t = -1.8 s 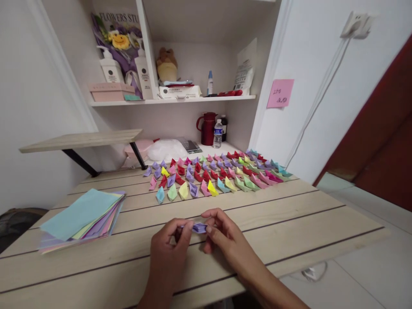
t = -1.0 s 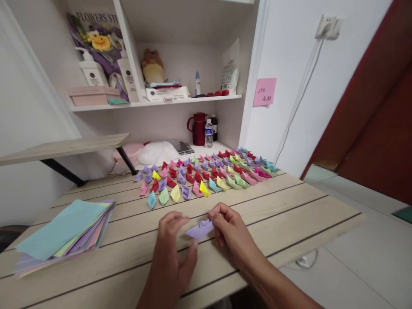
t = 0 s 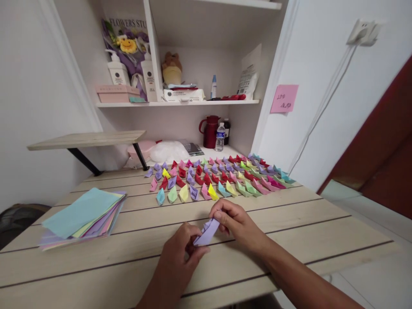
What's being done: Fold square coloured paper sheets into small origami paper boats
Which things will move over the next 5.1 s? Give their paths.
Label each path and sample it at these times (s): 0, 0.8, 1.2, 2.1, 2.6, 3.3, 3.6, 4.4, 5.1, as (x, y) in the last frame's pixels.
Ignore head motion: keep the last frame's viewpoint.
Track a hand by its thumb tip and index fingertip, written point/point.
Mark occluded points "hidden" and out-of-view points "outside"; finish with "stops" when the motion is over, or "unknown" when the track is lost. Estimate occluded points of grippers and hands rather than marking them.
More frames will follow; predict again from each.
purple origami paper boat: (207, 233) (207, 222) (206, 221) (208, 231) (209, 233) (209, 233) (209, 236) (212, 238) (209, 238)
left hand: (203, 244)/(202, 240) (195, 236)/(203, 240) (192, 235)/(201, 233) (194, 236)/(199, 244) (194, 238)/(200, 245) (201, 241)/(203, 239) stops
right hand: (214, 213)/(212, 221) (214, 226)/(209, 213) (217, 216)/(216, 218) (208, 240)/(214, 228) (209, 241)/(211, 232) (211, 226)/(212, 231) (210, 234)/(210, 236) (211, 243)/(210, 239) (208, 239)/(208, 242)

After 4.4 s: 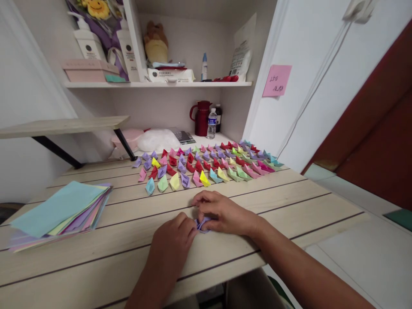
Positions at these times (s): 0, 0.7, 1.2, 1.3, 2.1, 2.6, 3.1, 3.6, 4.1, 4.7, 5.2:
purple origami paper boat: (203, 224) (199, 224) (201, 220) (201, 221) (197, 221) (194, 219) (196, 221) (198, 221) (200, 220) stops
left hand: (191, 228)/(193, 234) (192, 228)/(194, 233) (190, 226)/(192, 233) (191, 227)/(192, 233) (179, 219)/(181, 217) (175, 219)/(178, 211) (181, 228)/(186, 225) (186, 231)/(189, 233) (185, 229)/(188, 236) (189, 228)/(190, 238) (191, 229)/(194, 239)
right hand: (202, 228)/(200, 225) (199, 226)/(199, 228) (207, 201)/(210, 204) (207, 204)/(208, 205) (211, 212)/(203, 212) (205, 208)/(204, 208) (215, 217)/(211, 217) (214, 214)/(209, 218) (217, 210)/(202, 201) (212, 211)/(211, 214) (211, 215)/(211, 216)

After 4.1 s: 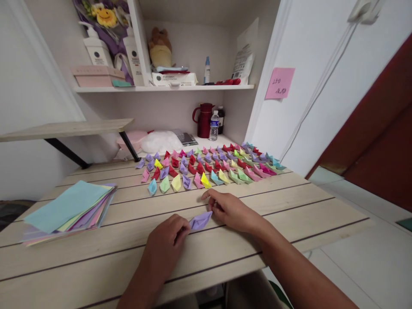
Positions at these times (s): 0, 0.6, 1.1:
right hand: (217, 212)/(202, 202) (212, 212)/(211, 216) (212, 216)/(211, 217)

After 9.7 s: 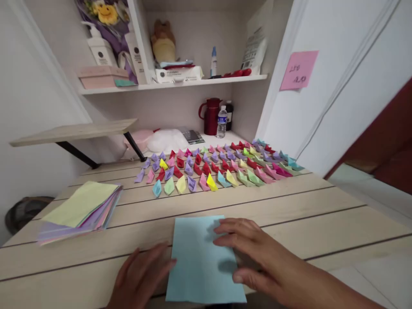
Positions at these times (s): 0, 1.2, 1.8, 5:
light blue paper sheet: (202, 257) (213, 259) (213, 255) outside
left hand: outside/(170, 255) (189, 278)/(182, 244) (208, 286)/(222, 262) unknown
right hand: (233, 277)/(215, 243) (234, 262)/(234, 259) (233, 255)/(223, 228) (270, 302)/(257, 266)

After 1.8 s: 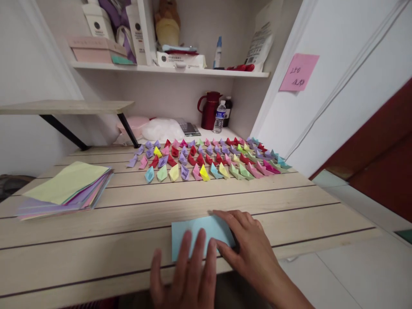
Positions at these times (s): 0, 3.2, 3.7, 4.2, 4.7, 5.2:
light blue paper sheet: (201, 237) (224, 286) (231, 264) (212, 253) (211, 253) (205, 249)
right hand: (219, 238)/(213, 213) (249, 277)/(241, 246) (232, 245)/(236, 248) (197, 245)/(196, 236) (239, 272)/(223, 256) (217, 247)/(221, 246)

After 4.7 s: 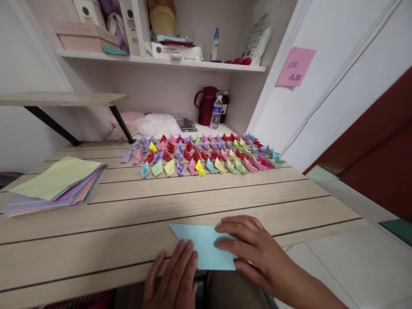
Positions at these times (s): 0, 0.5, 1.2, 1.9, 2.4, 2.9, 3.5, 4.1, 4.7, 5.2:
light blue paper sheet: (205, 245) (199, 242) (199, 240) (198, 237) (200, 239) (199, 230) (197, 216) (200, 214) (207, 217) (210, 224)
left hand: (189, 272)/(198, 255) (178, 277)/(198, 259) (183, 273)/(196, 249) (190, 272)/(201, 248) (200, 266)/(200, 252) unknown
right hand: (231, 262)/(216, 248) (210, 240)/(214, 238) (209, 235)/(215, 231) (211, 283)/(207, 242) (226, 256)/(222, 243) (235, 208)/(231, 215) (218, 200)/(197, 191) (216, 223)/(200, 194) (205, 219)/(204, 194) (212, 220)/(217, 220)

